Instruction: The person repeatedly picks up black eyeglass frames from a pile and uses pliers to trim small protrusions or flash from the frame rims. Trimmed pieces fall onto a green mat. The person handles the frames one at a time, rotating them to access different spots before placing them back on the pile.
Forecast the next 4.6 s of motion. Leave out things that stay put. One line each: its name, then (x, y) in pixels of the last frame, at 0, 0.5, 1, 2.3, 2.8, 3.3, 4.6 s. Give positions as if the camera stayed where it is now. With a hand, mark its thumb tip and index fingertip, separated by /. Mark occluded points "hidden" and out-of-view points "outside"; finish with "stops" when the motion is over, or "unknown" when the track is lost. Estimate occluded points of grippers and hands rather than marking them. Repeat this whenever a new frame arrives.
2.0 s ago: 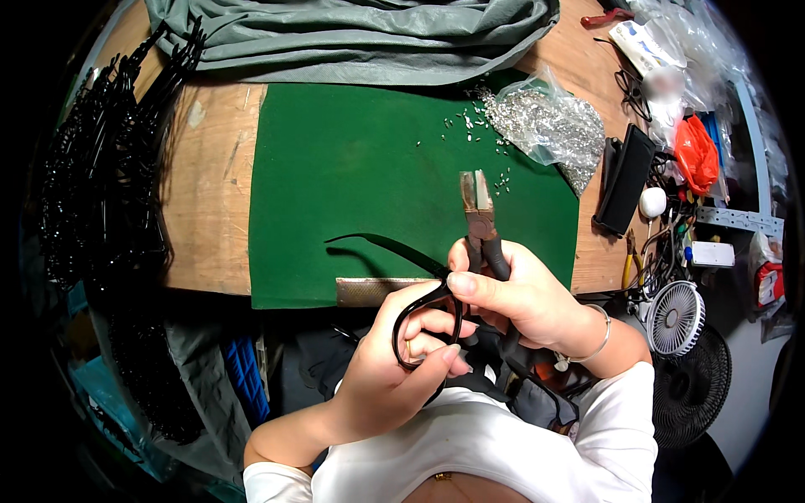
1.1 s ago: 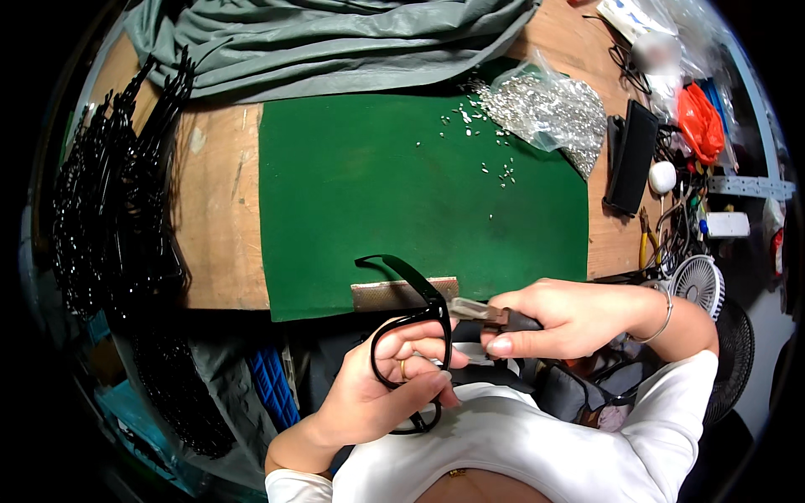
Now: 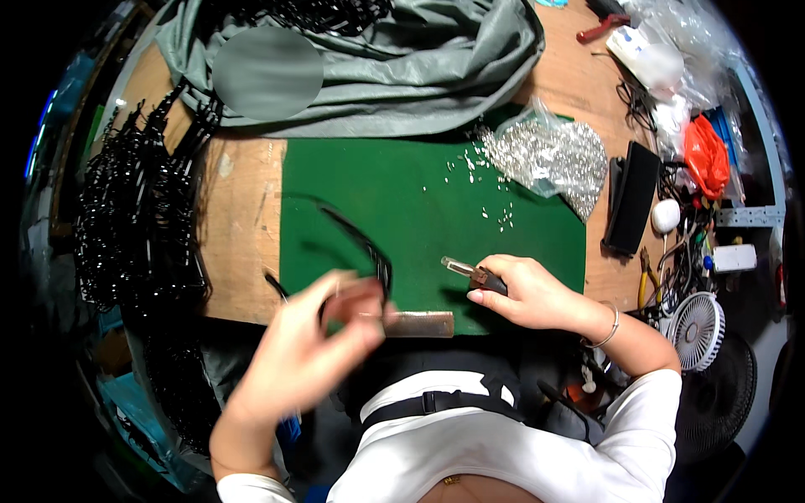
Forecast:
flat-nose pliers with dark handles: (485, 279) (484, 284) (487, 274) (489, 256) (538, 307) (511, 298) (490, 261)
black eyeglass frame: (362, 287) (290, 282) stops
black eyeglass frame: hidden hidden (352, 93) (398, 286) (432, 254) (445, 255) (408, 270)
black eyeglass frame: hidden hidden (402, 81) (398, 121) stops
left hand: (370, 327)/(363, 280) (290, 45)/outside (403, 100)/(374, 88) (449, 386)/(365, 293) (486, 334)/(430, 274) (485, 355)/(423, 257) (448, 363)/(389, 268)
right hand: (471, 299)/(477, 283) (474, 297)/(479, 281) (473, 285)/(482, 275) (499, 264)/(500, 254) (495, 326)/(501, 315) (486, 338)/(485, 342) (494, 280)/(500, 237)

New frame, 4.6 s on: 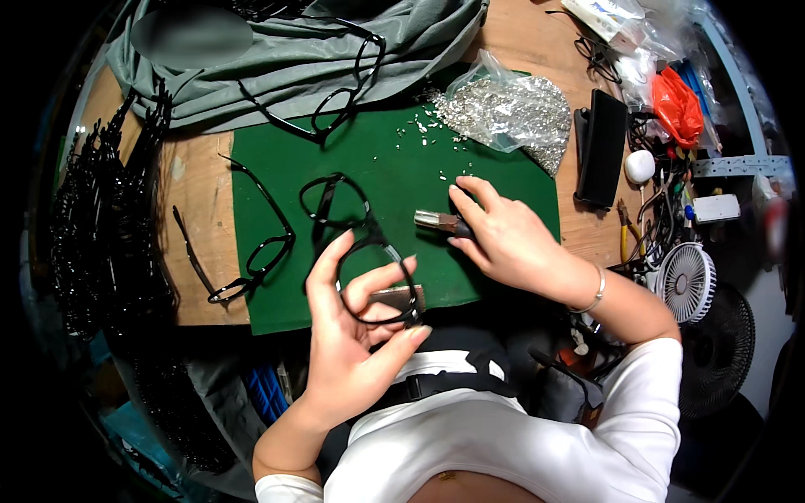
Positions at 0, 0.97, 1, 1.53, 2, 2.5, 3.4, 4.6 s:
flat-nose pliers with dark handles: (458, 225) (465, 246) (464, 252) (444, 237) (441, 244) (466, 323) (461, 252) (461, 220)
black eyeglass frame: (365, 239) (399, 303) (403, 304) (405, 321) (398, 336) (387, 353) (334, 267) (232, 259)
black eyeglass frame: (350, 91) (350, 91) (350, 91) (350, 91) (350, 91) (350, 91) (350, 91) (337, 241)
left hand: (420, 335)/(346, 239) (425, 335)/(401, 288) (426, 334)/(401, 284) (434, 353)/(417, 288) (426, 368)/(417, 297) (405, 386)/(407, 330) (353, 304)/(343, 265) (384, 359)/(314, 268)
right hand: (464, 245)/(465, 199) (440, 272)/(447, 261) (433, 274)/(441, 266) (423, 275)/(429, 281) (422, 294)/(425, 289) (452, 355)/(459, 343) (446, 276)/(455, 262) (467, 226)/(464, 209)

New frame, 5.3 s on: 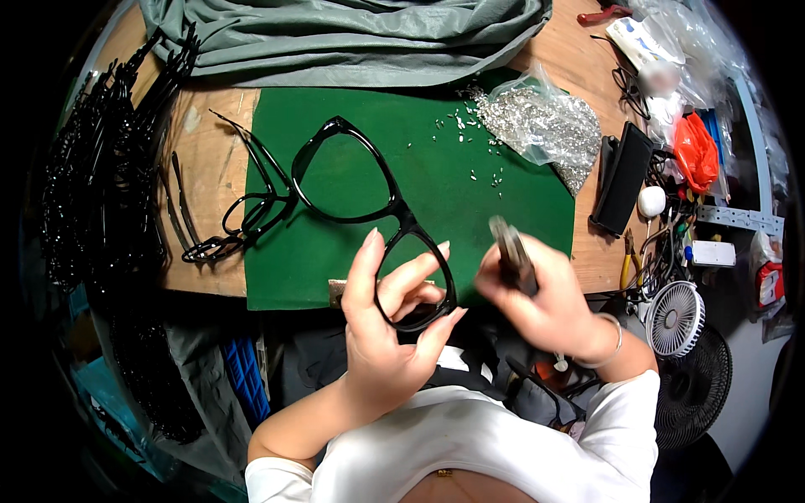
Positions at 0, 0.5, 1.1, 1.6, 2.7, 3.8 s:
flat-nose pliers with dark handles: (514, 262) (496, 250) (494, 334) (481, 317) (509, 191) (497, 198)
black eyeglass frame: (390, 216) (414, 207) (393, 220) (398, 212) (429, 281) (440, 244)
left hand: (446, 316)/(371, 234) (462, 312)/(398, 219) (441, 344)/(362, 226) (442, 329)/(372, 216) (434, 335)/(434, 318) (454, 289)/(440, 230)
right hand: (482, 279)/(487, 265) (469, 295)/(467, 292) (483, 369)/(476, 350) (477, 341)/(479, 311) (508, 209)/(518, 201) (468, 220)/(467, 226)

